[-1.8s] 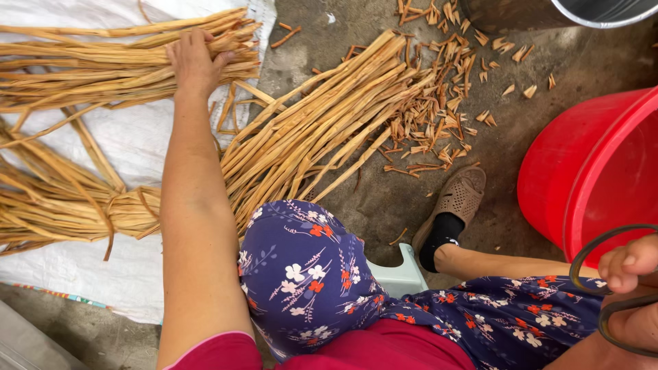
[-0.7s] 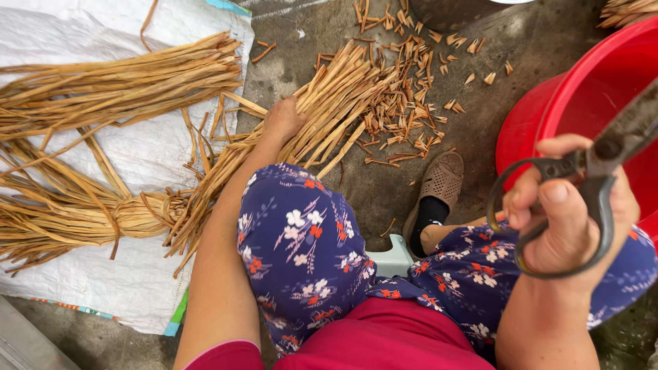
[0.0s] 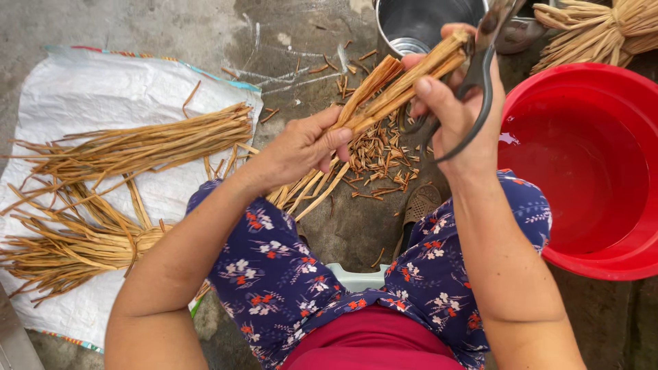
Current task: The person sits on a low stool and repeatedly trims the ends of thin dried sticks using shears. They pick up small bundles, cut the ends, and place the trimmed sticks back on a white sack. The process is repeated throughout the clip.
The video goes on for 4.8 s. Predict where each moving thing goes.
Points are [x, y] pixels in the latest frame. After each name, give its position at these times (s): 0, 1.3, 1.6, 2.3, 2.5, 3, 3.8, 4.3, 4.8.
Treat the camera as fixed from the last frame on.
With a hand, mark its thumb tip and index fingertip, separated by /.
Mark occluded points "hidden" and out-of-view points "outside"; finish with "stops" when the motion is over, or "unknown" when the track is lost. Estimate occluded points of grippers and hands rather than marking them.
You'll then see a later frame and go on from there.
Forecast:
large metal shears: [481, 57] [455, 75] [421, 97] [397, 119] [399, 120] [432, 102] [456, 99] [406, 123] [394, 123]
small bunch of dried sticks: [355, 121] [385, 115] [360, 121] [366, 118] [366, 119] [365, 130] [385, 141] [365, 132] [365, 134]
left hand: [347, 130]/[353, 132] [397, 121]/[400, 109] [367, 100]/[375, 88] [372, 106]/[378, 99] [374, 107]/[379, 101] [377, 117]/[385, 109] [389, 127]/[402, 113] [371, 115]/[374, 106] [371, 114]/[376, 109]
right hand: [419, 79]/[449, 33] [414, 96]/[437, 67] [382, 130]/[412, 78] [365, 151]/[392, 102] [369, 145]/[390, 102] [398, 125]/[414, 104] [416, 116]/[433, 89] [371, 148]/[401, 101] [364, 151]/[389, 110]

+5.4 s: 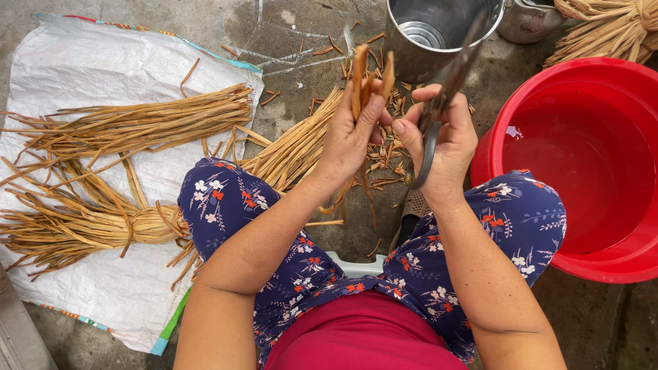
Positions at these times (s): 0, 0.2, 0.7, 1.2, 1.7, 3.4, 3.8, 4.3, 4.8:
large metal shears: [442, 103] [438, 106] [467, 88] [396, 109] [395, 110] [476, 142] [481, 144] [467, 129] [445, 96]
small bunch of dried sticks: [365, 115] [382, 115] [385, 131] [356, 119] [361, 120] hidden [180, 104] hidden hidden
thick bunch of dried sticks: hidden hidden hidden hidden hidden hidden hidden [306, 143] [285, 105]
left hand: [379, 98]/[382, 83] [399, 117]/[385, 73] [398, 124]/[403, 108] [369, 95]/[367, 86] [374, 96]/[374, 91] unknown
right hand: [392, 119]/[417, 97] [390, 125]/[418, 97] [423, 107]/[439, 78] [364, 146]/[397, 92] [362, 141]/[391, 96] [464, 142]/[474, 134] [465, 150]/[479, 144] [439, 142]/[457, 136] [412, 120]/[421, 103]

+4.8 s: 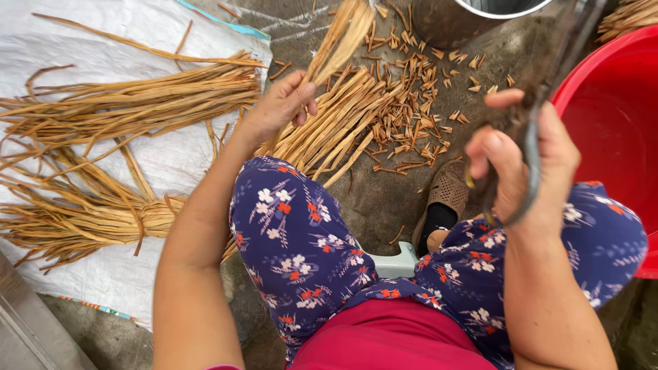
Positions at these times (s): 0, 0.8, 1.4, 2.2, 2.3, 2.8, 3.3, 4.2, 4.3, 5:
large metal shears: [535, 103] [550, 123] [558, 109] [583, 100] [552, 95] [593, 109] [562, 109] [467, 127] [462, 124] [554, 134]
thick bunch of dried sticks: [306, 87] [295, 99] [306, 101] [470, 153] [464, 154] [446, 147] [441, 134] [413, 119] [411, 118] [420, 125]
left hand: [313, 86]/[321, 88] [312, 99]/[310, 94] [322, 99]/[318, 92] [473, 175]/[464, 134] [478, 178]/[477, 130] [457, 153]/[464, 136] [466, 153]/[464, 132] [441, 118]/[435, 109] [439, 119]/[435, 109] [443, 123]/[449, 112]
right hand: [486, 132]/[496, 107] [511, 136]/[516, 109] [515, 133]/[522, 102] [497, 137]/[531, 72] [474, 138]/[510, 74] [505, 132]/[565, 81] [491, 133]/[537, 90] [417, 165]/[468, 101] [417, 164]/[458, 104] [480, 139]/[514, 114]

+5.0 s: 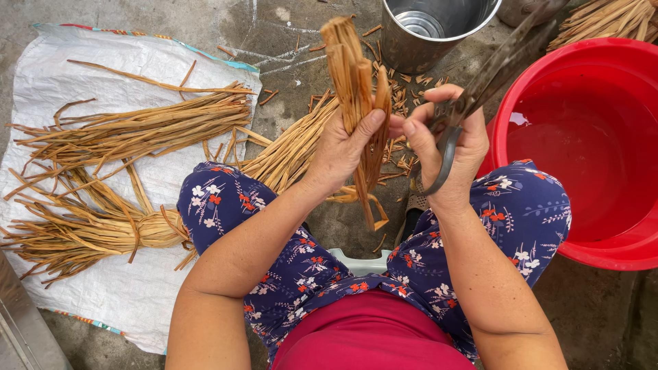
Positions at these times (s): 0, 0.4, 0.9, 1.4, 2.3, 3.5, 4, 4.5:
large metal shears: [460, 111] [450, 103] [462, 92] [491, 95] [385, 116] [400, 119] [437, 107] [444, 98]
thick bunch of dried sticks: [363, 118] [382, 126] [367, 123] [290, 81] [340, 113] [344, 119] [373, 131] [374, 136]
left hand: [379, 114]/[387, 107] [394, 135]/[408, 112] [383, 131]/[392, 121] [328, 80]/[325, 71] [361, 105]/[363, 96] [369, 117]/[373, 112] [391, 138]/[390, 97] [378, 134]/[392, 117]
right hand: [404, 120]/[427, 98] [405, 116]/[430, 90] [416, 117]/[428, 85] [438, 106]/[464, 62] [355, 156]/[387, 102] [372, 140]/[387, 110] [395, 127]/[414, 101] [398, 125]/[416, 94]

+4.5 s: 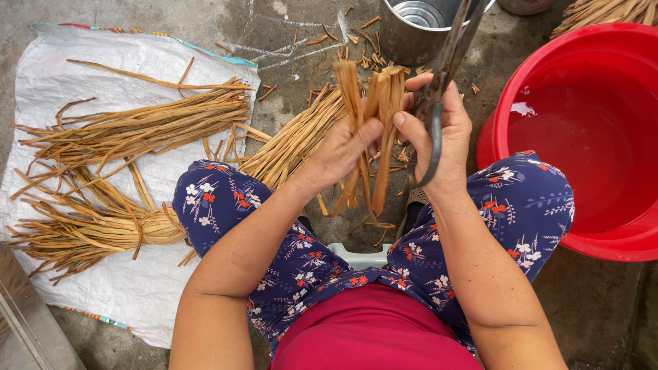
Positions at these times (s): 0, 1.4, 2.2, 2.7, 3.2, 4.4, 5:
large metal shears: [439, 87] [434, 103] [378, 111] [369, 115] [373, 121] [441, 91] [381, 114]
thick bunch of dried sticks: [370, 128] [356, 127] [327, 111] [324, 112] [330, 117] [358, 134] [336, 123]
left hand: [374, 126]/[388, 108] [379, 131]/[372, 110] [341, 97]/[340, 81] [342, 100]/[342, 92] [347, 103]/[344, 96] [389, 129]/[379, 86] [348, 99]/[349, 86]
right hand: [394, 116]/[411, 85] [382, 122]/[412, 92] [348, 158]/[379, 93] [341, 161]/[371, 100] [347, 152]/[368, 104] [403, 111]/[420, 80] [353, 154]/[382, 97]

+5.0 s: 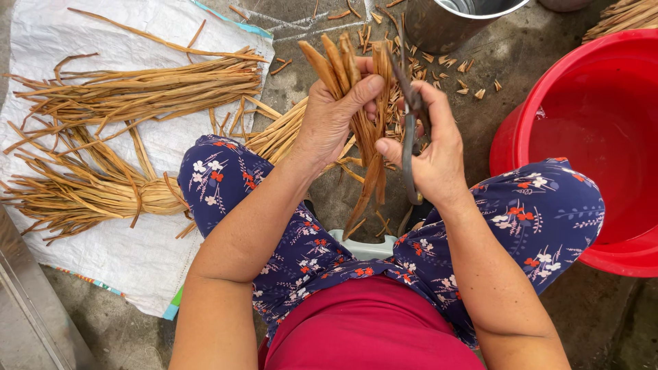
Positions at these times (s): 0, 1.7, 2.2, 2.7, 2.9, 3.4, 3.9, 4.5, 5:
large metal shears: [410, 103] [460, 95] [492, 92] [497, 122] [496, 121] [478, 112] [463, 107] [420, 61] outside
thick bunch of dried sticks: [360, 108] [337, 102] [242, 87] [189, 79] [174, 76] hidden hidden hidden hidden
bunch of dried sticks: hidden hidden hidden hidden hidden hidden [308, 127] [260, 77] [406, 75]
left hand: [376, 83]/[378, 69] [347, 63]/[360, 57] unknown
right hand: [375, 143]/[413, 84] [422, 110]/[446, 84] [450, 110]/[471, 89] [462, 140]/[482, 122] [464, 142]/[484, 123] [442, 136]/[462, 114] [423, 128]/[444, 101] [385, 97]/[403, 63] [423, 29]/outside

